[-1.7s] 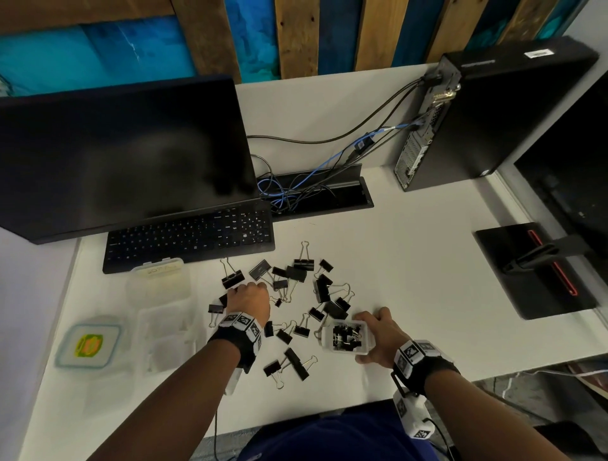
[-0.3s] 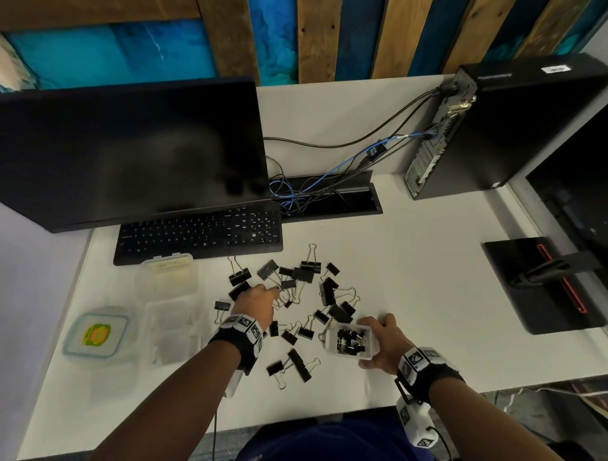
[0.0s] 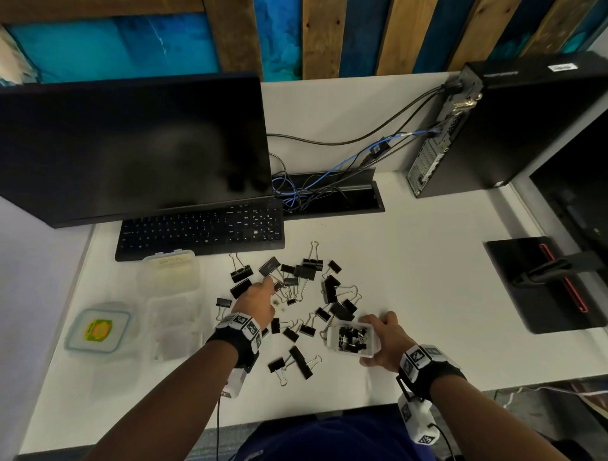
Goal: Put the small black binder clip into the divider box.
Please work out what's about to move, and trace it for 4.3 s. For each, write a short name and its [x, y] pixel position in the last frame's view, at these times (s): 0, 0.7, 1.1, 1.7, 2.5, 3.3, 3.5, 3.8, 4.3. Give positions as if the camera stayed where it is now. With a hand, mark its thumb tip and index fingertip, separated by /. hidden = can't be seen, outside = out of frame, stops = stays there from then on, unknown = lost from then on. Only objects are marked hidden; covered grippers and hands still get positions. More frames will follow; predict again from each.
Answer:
left hand: [268, 305]/[272, 290] [292, 311]/[287, 304] [356, 335]/[354, 322] [316, 308]/[322, 306] [279, 308]/[280, 301] [296, 302]/[302, 296] [269, 304]/[277, 286] [269, 307]/[274, 293] [310, 303]/[322, 289]

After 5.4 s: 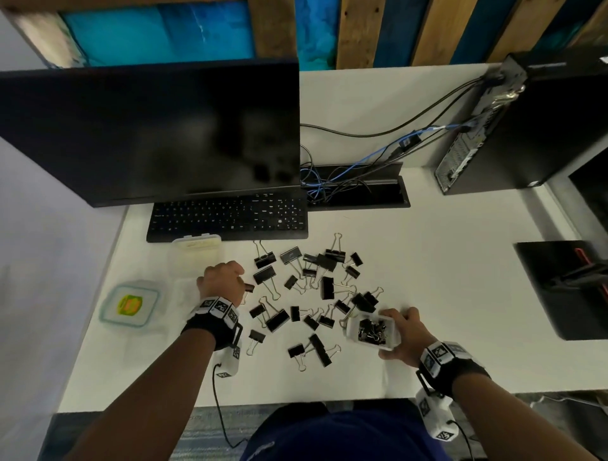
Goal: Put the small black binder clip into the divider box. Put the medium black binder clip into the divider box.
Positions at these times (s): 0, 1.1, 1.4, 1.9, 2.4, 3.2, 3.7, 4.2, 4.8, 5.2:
clear plastic box of small binder clips: [371, 331] [371, 340] [373, 342] [341, 337] [260, 349] [189, 362] stops
clear plastic divider box: [201, 322] [201, 322] [201, 322] [201, 322] [201, 322] [201, 322] [199, 318] [296, 300] [376, 330] [373, 337]
medium black binder clip: [248, 287] [266, 280] [266, 280] [266, 280] hidden hidden hidden hidden hidden hidden
left hand: [236, 277]/[241, 270] [285, 322]/[289, 307] [299, 311]/[300, 303] [331, 358]/[332, 315] [244, 372]/[240, 335] [148, 377]/[160, 349] [178, 334]/[175, 326] [282, 324]/[273, 316] [312, 311]/[316, 312] [322, 322]/[333, 311]
right hand: [379, 354]/[379, 314] [379, 363]/[379, 324] [381, 369]/[379, 325] [350, 358]/[353, 328] [279, 370]/[274, 331] [212, 336]/[219, 330] [203, 325]/[216, 316] [306, 329]/[320, 309] [393, 354]/[390, 316] [383, 357]/[379, 315]

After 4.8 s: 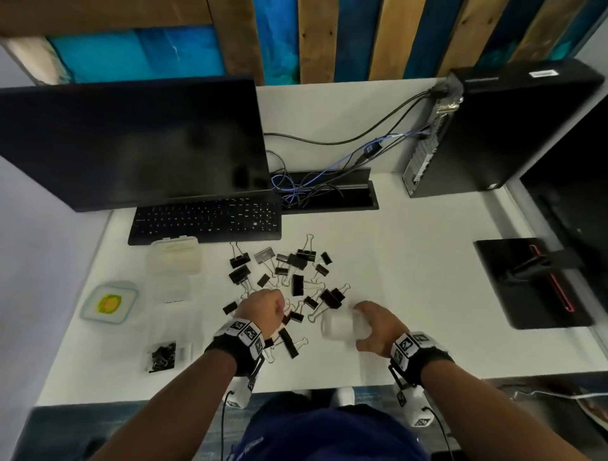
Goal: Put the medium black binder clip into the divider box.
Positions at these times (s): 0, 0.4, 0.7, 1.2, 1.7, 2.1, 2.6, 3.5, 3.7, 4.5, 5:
clear plastic divider box: [344, 324] [341, 332] [338, 335] [341, 331] [353, 328] [349, 328] [340, 326] [340, 326] [340, 325] [341, 326] [347, 326]
medium black binder clip: [295, 317] [295, 317] [300, 316] [304, 316] [347, 324] [347, 325] [347, 324] [347, 324] [347, 324] [347, 324] hidden
medium black binder clip: [311, 302] [311, 302] [311, 302] [311, 302] hidden hidden hidden [304, 317] [299, 319] [302, 317] [343, 322]
left hand: [279, 305]/[283, 307] [290, 316]/[302, 307] [295, 317]/[301, 305] [301, 318]/[306, 304] [343, 324]/[350, 307] [340, 324]/[341, 320] [314, 298]/[320, 298] [288, 315]/[304, 306] [295, 308]/[295, 303] [304, 320]/[301, 301] [343, 326]/[345, 306]
right hand: [355, 344]/[355, 310] [347, 348]/[345, 309] [343, 352]/[345, 315] [342, 347]/[346, 311] [341, 341]/[348, 308] stops

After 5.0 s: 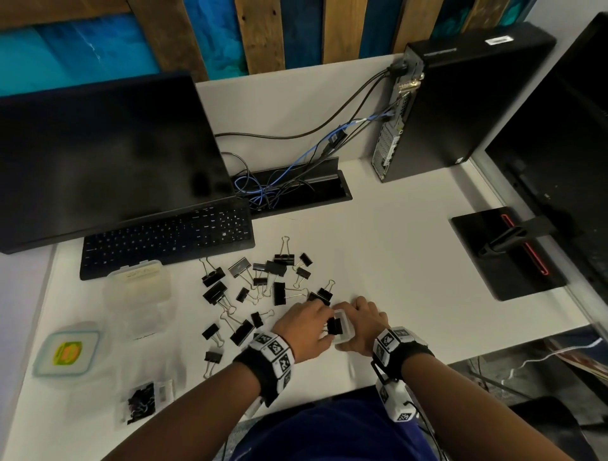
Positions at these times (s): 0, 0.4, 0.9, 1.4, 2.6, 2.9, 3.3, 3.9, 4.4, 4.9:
medium black binder clip: [257, 319] [257, 319] [257, 319] [257, 319] [257, 319] [257, 319] [257, 319] [253, 317] [253, 321] [332, 327]
left hand: [333, 332]/[332, 309] [329, 331]/[326, 326] [323, 323]/[326, 312] [274, 318]/[277, 307] [223, 305]/[226, 300] [216, 315]/[221, 301] [223, 325]/[216, 309] [251, 327]/[252, 305] [253, 326]/[249, 311] [326, 331]/[333, 312]

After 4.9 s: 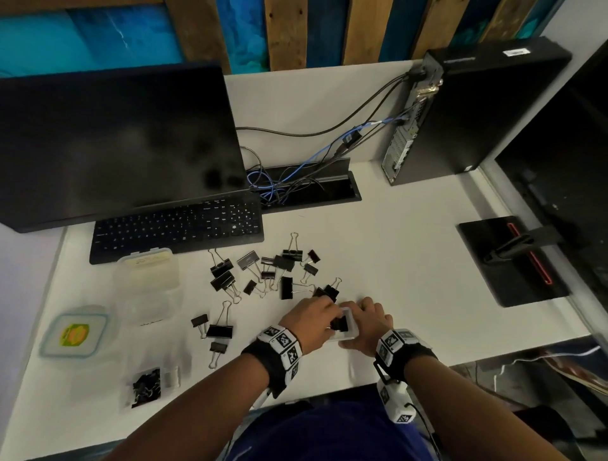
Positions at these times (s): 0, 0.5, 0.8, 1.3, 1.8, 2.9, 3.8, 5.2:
medium black binder clip: [199, 320] [199, 320] [199, 320] [199, 320] [199, 320] [199, 320] [199, 320] [270, 294]
left hand: [333, 326]/[340, 308] [334, 320]/[346, 312] [330, 323]/[323, 321] [334, 323]/[331, 322] [330, 325]/[335, 318] [335, 320]/[334, 317] [297, 296]/[305, 294] [273, 298]/[277, 277]

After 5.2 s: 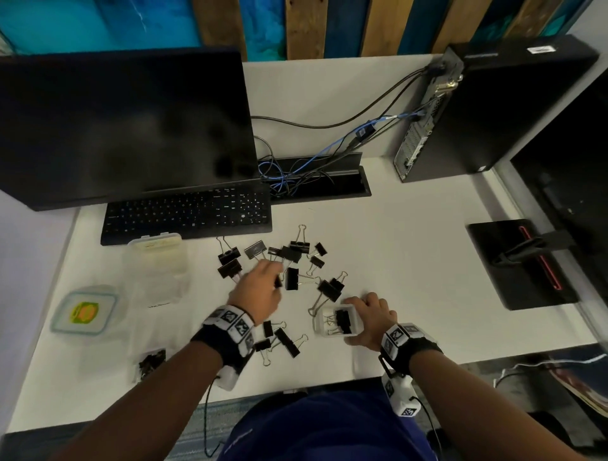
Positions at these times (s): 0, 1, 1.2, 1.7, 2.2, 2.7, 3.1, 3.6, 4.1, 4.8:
medium black binder clip: [277, 282] [342, 316] [343, 317] [343, 313] hidden hidden hidden hidden hidden hidden
left hand: [279, 288]/[284, 267] [340, 321]/[336, 313] [343, 321]/[336, 311] [336, 303]/[334, 300] [334, 309]/[336, 305] [334, 306]/[330, 310] [342, 311]/[328, 310] [337, 317]/[332, 317] [297, 282]/[302, 281] [315, 276]/[319, 270]

